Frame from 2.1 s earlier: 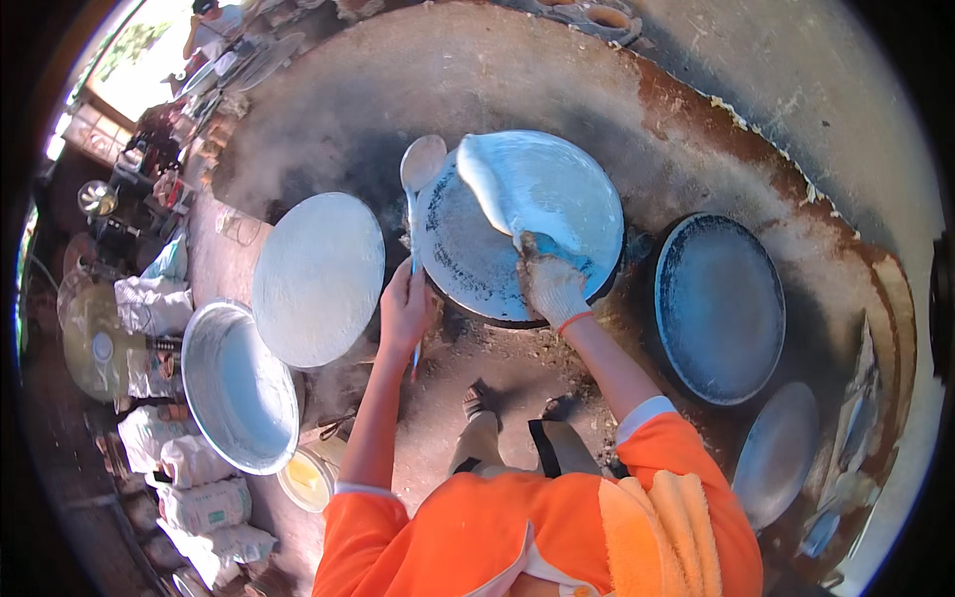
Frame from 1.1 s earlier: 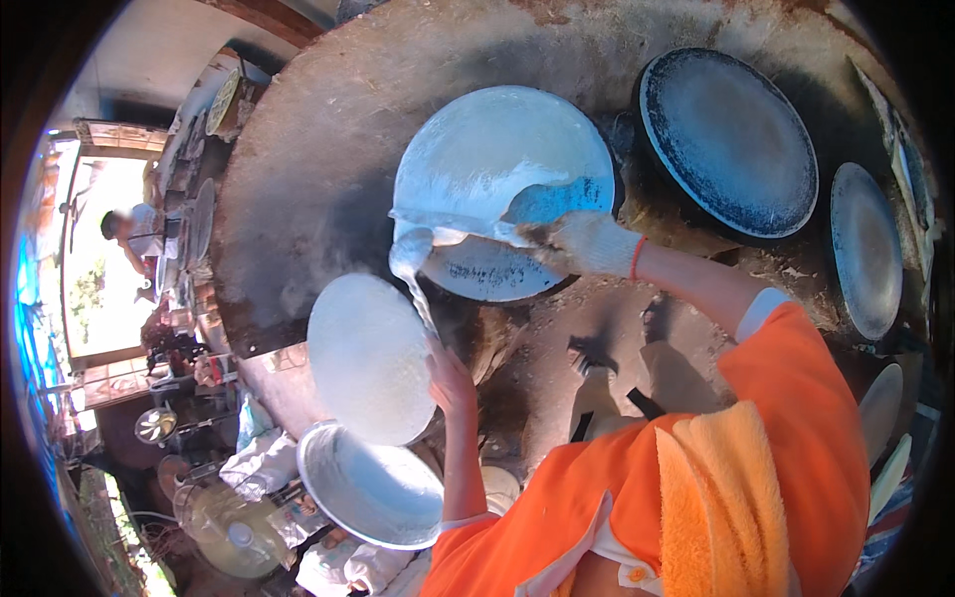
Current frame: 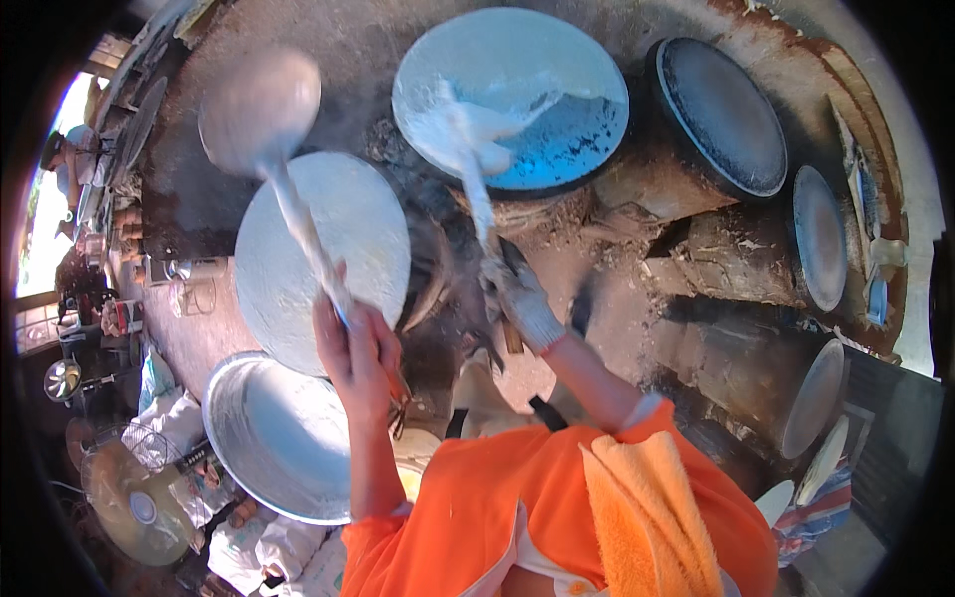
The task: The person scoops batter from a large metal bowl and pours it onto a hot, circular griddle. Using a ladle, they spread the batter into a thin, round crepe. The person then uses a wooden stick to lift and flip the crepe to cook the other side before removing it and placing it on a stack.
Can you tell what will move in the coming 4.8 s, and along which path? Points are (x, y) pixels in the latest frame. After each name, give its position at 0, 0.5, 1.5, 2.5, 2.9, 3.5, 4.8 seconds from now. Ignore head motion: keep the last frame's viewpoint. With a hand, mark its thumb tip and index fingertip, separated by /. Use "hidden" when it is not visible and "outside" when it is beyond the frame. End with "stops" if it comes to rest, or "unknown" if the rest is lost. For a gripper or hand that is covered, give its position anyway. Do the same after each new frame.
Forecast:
metal ladle: (306, 239) (339, 355) (461, 210) (545, 164) (727, 52) (797, 158) (716, 57)
wooden spreading stick: (482, 216) (510, 213) (574, 189) (561, 190) (623, 175) (744, 192) (739, 117)
left hand: (360, 308)/(341, 267) (402, 422)/(375, 389) (499, 282)/(479, 238) (565, 178)/(558, 184) (709, 26)/(758, 55) (790, 153)/(799, 168) (698, 55)/(706, 74)
right hand: (483, 267)/(476, 269) (507, 265)/(502, 266) (592, 253)/(586, 258) (567, 223)/(563, 212) (624, 218)/(621, 226) (725, 228)/(719, 225) (731, 150)/(733, 146)

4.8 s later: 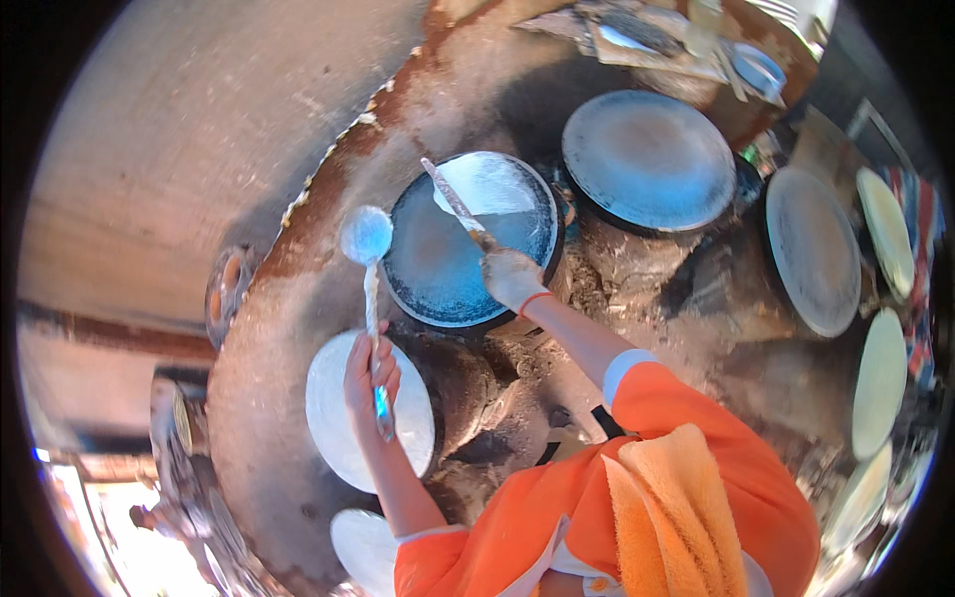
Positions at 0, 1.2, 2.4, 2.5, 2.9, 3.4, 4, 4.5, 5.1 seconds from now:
metal ladle: (372, 306) (374, 373) (406, 321) (418, 351) (444, 396) (341, 438) (388, 518) (420, 443) (473, 412)
wooden spreading stick: (472, 227) (469, 238) (493, 265) (489, 280) (526, 261) (451, 356) (505, 343) (531, 321) (537, 320)
left hand: (362, 338)/(384, 327) (379, 400)/(392, 383) (433, 344)/(418, 335) (449, 393)/(427, 382) (485, 449)/(464, 435) (392, 476)/(372, 459) (442, 551)/(421, 537) (459, 480)/(445, 466) (507, 451)/(494, 433)
right hand: (496, 263)/(499, 246) (507, 249)/(510, 241) (550, 273)/(534, 274) (540, 283)/(525, 281) (562, 293)/(547, 292) (460, 383)/(459, 385) (507, 377)/(502, 382) (544, 371)/(540, 376) (567, 333)/(575, 341)

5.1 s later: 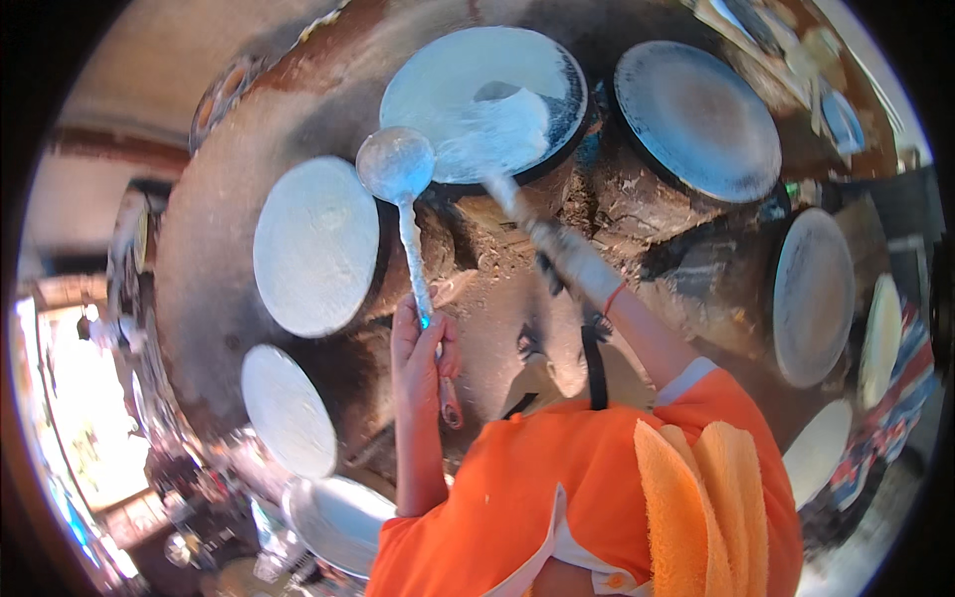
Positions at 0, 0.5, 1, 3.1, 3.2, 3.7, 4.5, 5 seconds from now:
metal ladle: (415, 266) (453, 226) (466, 210) (410, 152) (409, 169) (416, 193) (590, 255) (731, 371)
wooden spreading stick: (519, 209) (578, 189) (569, 83) (568, 180) (536, 185) (496, 185) (570, 266) (709, 389)
left hand: (435, 320)/(429, 297) (480, 278)/(466, 251) (480, 273)/(473, 238) (420, 163)/(417, 167) (422, 179)/(417, 183) (411, 201)/(426, 199) (580, 291)/(583, 273) (704, 405)/(716, 385)
right hand: (544, 234)/(548, 246) (606, 222)/(606, 235) (596, 130)/(599, 125) (597, 232)/(589, 223) (567, 228)/(564, 217) (521, 224)/(518, 215) (605, 338)/(608, 324) (770, 447)/(791, 443)

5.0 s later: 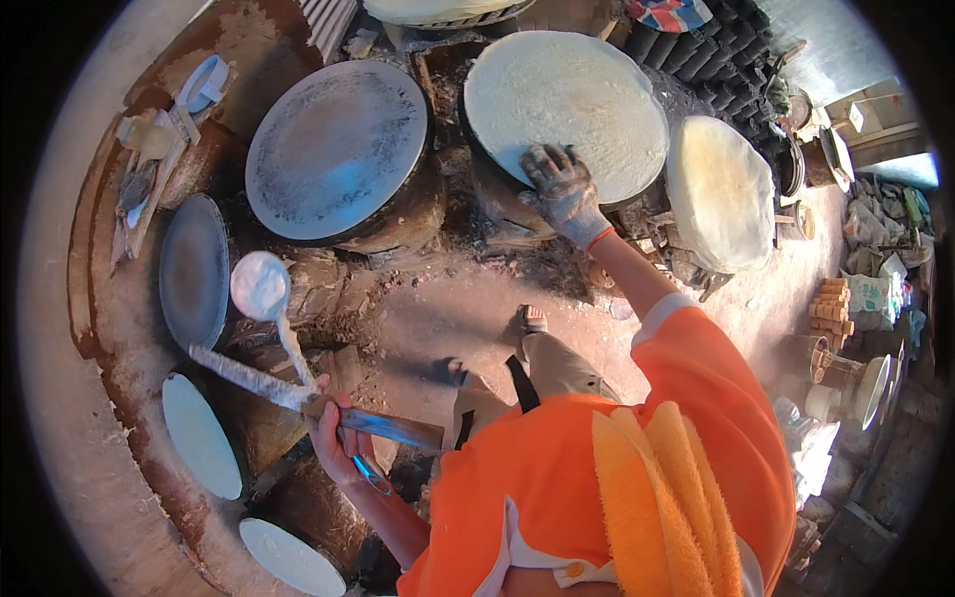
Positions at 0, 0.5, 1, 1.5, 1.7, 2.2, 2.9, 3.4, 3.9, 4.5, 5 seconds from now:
metal ladle: (300, 366) (347, 295) (408, 240) (484, 198) (511, 202) (381, 390) outside outside outside outside outside
wooden spreading stick: (306, 401) (346, 333) (398, 275) (472, 242) (501, 244) (382, 420) outside (436, 590) (432, 571) (413, 569) (420, 590)
thin round cooked crepe: (566, 115) (574, 106) (614, 63) (715, 169) (711, 194) (726, 260) hidden hidden hidden hidden hidden
left hand: (323, 405)/(318, 378) (368, 344)/(361, 314) (424, 291)/(420, 263) (502, 264)/(490, 231) (526, 263)/(513, 233) (417, 431)/(400, 398) outside outside outside outside outside
right hand: (525, 192)/(524, 156) (555, 154)/(557, 145) (665, 110)/(668, 103) (744, 243)/(751, 249) (752, 255)/(757, 261) (579, 246)/(544, 227) (390, 540)/(379, 549) (451, 587)/(443, 584) (453, 570)/(446, 558) (419, 557)/(404, 554) (417, 577)/(417, 572)

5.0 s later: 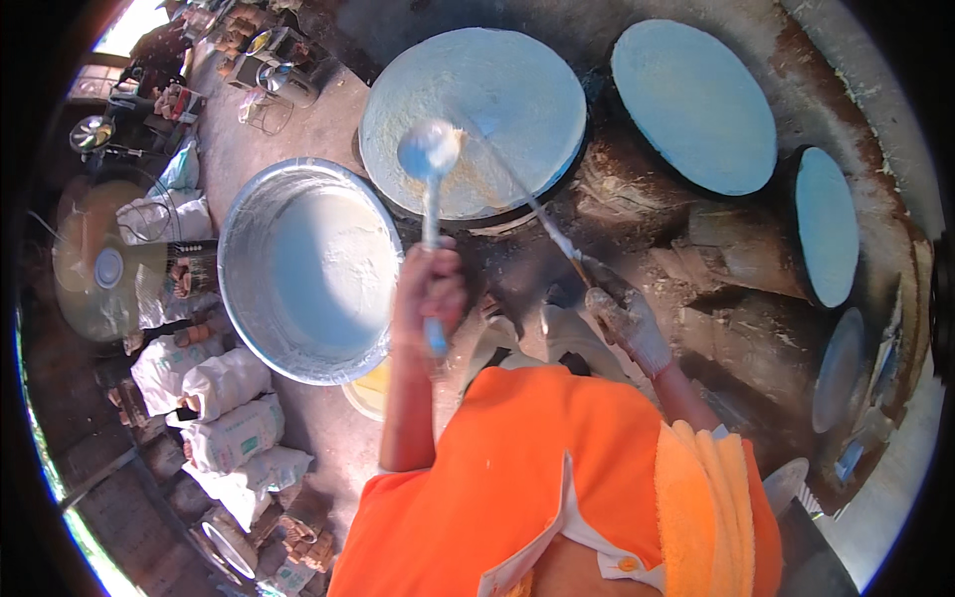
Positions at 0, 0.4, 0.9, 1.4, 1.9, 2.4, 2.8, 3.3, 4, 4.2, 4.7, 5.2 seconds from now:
metal ladle: (431, 224) (341, 266) (301, 340) (336, 265) hidden (196, 322) (194, 351) (236, 252) (849, 401) (830, 396) (833, 384) (856, 353)
wooden spreading stick: (549, 224) (611, 140) (385, 290) (350, 252) hidden (206, 221) (261, 268) (410, 207) (809, 416) (800, 420) (808, 424) (823, 409)
left hand: (428, 249)/(443, 240) (337, 299)/(355, 276) (310, 352)/(317, 344) (348, 269)/(347, 273) unknown
right hand: (598, 294)/(587, 276) (621, 214)/(630, 200) (389, 295)/(402, 311) (384, 264)/(370, 252) (64, 235)/(58, 197) (276, 234)/(255, 216) (314, 286)/(289, 263) (460, 249)/(455, 235) (774, 429)/(783, 425) (783, 419)/(787, 422) (790, 421)/(791, 428) (810, 401)/(809, 409)

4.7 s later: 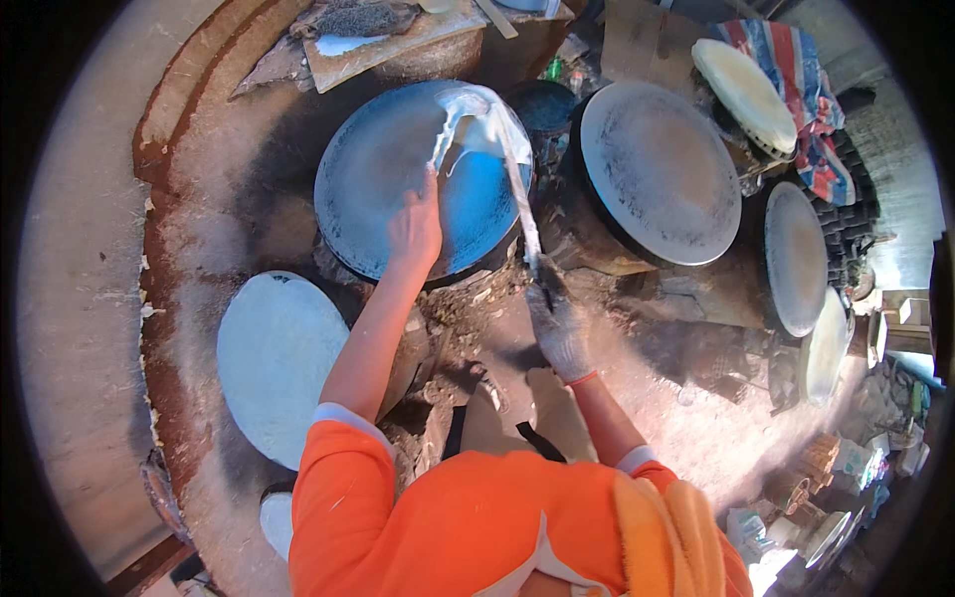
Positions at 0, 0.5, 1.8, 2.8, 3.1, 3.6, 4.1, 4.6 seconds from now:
metal ladle: (437, 157) (364, 149) (339, 168) (435, 346) (257, 363) (296, 441) (336, 410) (371, 347)
wooden spreading stick: (525, 216) (484, 167) (432, 160) (461, 221) (405, 293) (429, 272) (435, 281) (511, 266)
left hand: (423, 211)/(428, 173) (362, 187)/(358, 155) (365, 204)/(347, 189) (476, 394)/(450, 374) (328, 427)/(312, 394) (354, 478)/(315, 454) (409, 451)/(360, 421) (427, 391)/(382, 355)
right hand: (538, 288)/(547, 261) (489, 223)/(500, 194) (462, 203)/(456, 200) (503, 235)/(482, 214) (459, 322)/(449, 299) (431, 308)/(434, 310) (476, 308)/(477, 298) (539, 296)/(550, 317)

